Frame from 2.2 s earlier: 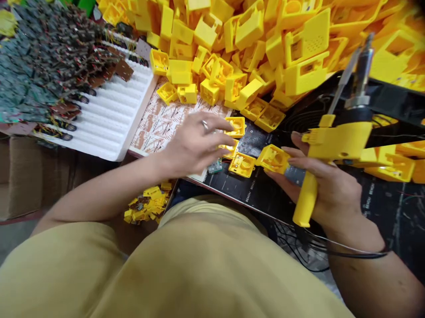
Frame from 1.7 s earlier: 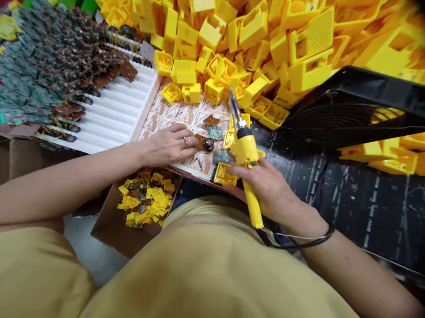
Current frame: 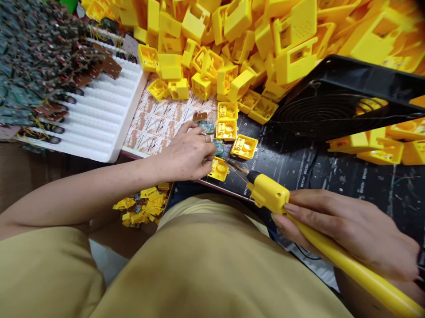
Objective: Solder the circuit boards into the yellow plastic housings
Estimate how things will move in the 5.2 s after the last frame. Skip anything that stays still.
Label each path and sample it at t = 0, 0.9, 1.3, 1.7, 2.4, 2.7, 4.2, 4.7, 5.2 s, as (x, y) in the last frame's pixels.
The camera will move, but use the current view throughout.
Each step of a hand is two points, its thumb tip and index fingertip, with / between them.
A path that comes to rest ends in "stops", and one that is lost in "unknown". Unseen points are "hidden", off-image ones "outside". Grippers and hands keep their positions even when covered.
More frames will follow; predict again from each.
yellow soldering gun: (271, 194) (280, 192) (286, 192) (274, 203) (259, 203) (272, 205) hidden hidden (334, 154)
left hand: (209, 158)/(204, 162) (197, 163)/(204, 168) (206, 163)/(207, 167) stops
right hand: (285, 214)/(282, 212) (287, 208)/(293, 189) (293, 210)/(300, 184) (285, 219)/(292, 196) (266, 219)/(269, 218) (285, 222)/(280, 219) unknown

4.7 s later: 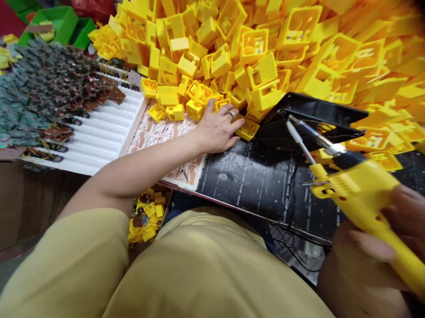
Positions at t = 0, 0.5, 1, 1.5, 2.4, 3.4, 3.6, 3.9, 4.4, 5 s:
yellow soldering gun: hidden (303, 166) (247, 163) (242, 160) (219, 156) (232, 147) (235, 144) (216, 141) (217, 140) (247, 159)
yellow plastic housing: hidden (223, 162) (231, 176) (228, 179) hidden hidden hidden hidden (247, 178) hidden
yellow plastic housing: hidden (199, 169) (198, 167) (211, 174) hidden (221, 171) (221, 170) (223, 171) (225, 174) (227, 177)
yellow plastic housing: hidden (196, 138) (190, 141) (190, 141) (199, 174) (205, 167) (205, 167) (205, 166) (215, 168) (217, 170)
yellow plastic housing: hidden (172, 139) (167, 144) (167, 144) (169, 145) (199, 162) stops
green circuit board with wires: hidden hidden hidden hidden hidden hidden (107, 48) (142, 111) (169, 168) (172, 171)
left hand: (235, 141)/(239, 127) (202, 178)/(208, 155) (204, 175)/(209, 154) (209, 176)/(205, 151) (176, 159)/(177, 145) (140, 80)/(131, 79) (119, 50)/(118, 63) (142, 109)/(145, 110) (151, 154)/(166, 150) (173, 157)/(175, 159)

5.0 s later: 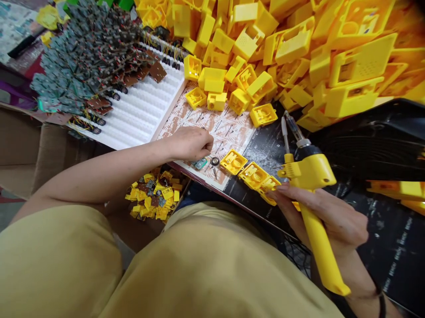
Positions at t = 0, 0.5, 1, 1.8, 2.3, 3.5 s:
yellow soldering gun: (309, 175) (309, 178) (311, 179) (315, 191) (303, 192) (297, 188)
green circuit board with wires: (200, 163) (199, 163) (200, 167) (215, 150) stops
left hand: (203, 150)/(204, 151) (204, 147)/(205, 147) (207, 158)/(207, 153) (226, 149)/(227, 151) (227, 150)/(224, 152) (225, 153)/(222, 152)
right hand: (276, 192)/(279, 193) (276, 191)/(280, 197) (276, 193)/(279, 197) (310, 233)/(332, 184) (300, 208)/(336, 181) (299, 201)/(323, 188)

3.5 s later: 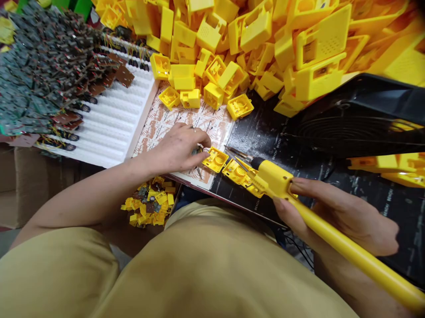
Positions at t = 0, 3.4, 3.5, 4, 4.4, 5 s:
yellow soldering gun: (274, 180) hidden (324, 162) (288, 141) (286, 100) (293, 121)
green circuit board with wires: (197, 152) (188, 159) stops
green circuit board with wires: hidden (152, 33) (177, 71) (252, 165) (247, 122) (228, 119)
left hand: (205, 152)/(204, 151) (148, 10)/(150, 42) (173, 54)/(170, 73) (230, 154)/(221, 161) (217, 129)/(224, 116) (231, 100)/(236, 109)

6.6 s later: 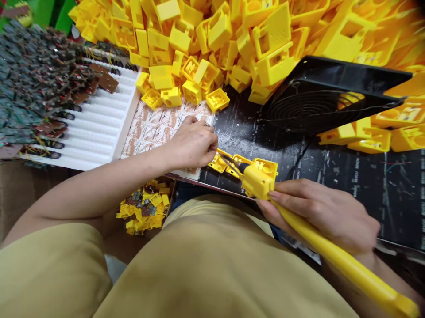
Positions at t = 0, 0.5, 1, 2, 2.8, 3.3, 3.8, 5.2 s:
yellow soldering gun: (258, 183) (259, 182) (271, 180) (284, 179) (278, 184) (274, 187) (302, 156) (290, 155)
yellow plastic housing: (266, 169) (266, 169) (266, 169) (266, 169) (266, 169) (266, 169) (264, 171) (250, 165)
left hand: (212, 149)/(208, 153) (212, 150)/(208, 153) (212, 150)/(208, 153) (212, 156)/(210, 159) (206, 164)/(202, 169) (206, 164)/(202, 168) (206, 166)/(207, 161) (176, 128)/(182, 119)
right hand: (263, 200)/(269, 203) (260, 196)/(268, 201) (277, 200)/(278, 200) (284, 192)/(292, 164) unknown

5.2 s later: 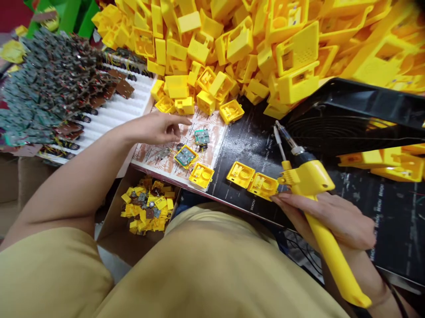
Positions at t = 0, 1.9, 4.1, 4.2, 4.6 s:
yellow soldering gun: (309, 181) (286, 215) (300, 216) (323, 214) (296, 208)
left hand: (188, 137)/(194, 128) (229, 169)/(223, 172) (230, 165)/(226, 171) (231, 163)/(227, 168) (234, 160)/(229, 165)
right hand: (280, 194)/(277, 201) (291, 233)/(307, 238) (310, 235)/(314, 222) (314, 231)/(322, 216) (301, 225)/(309, 231)

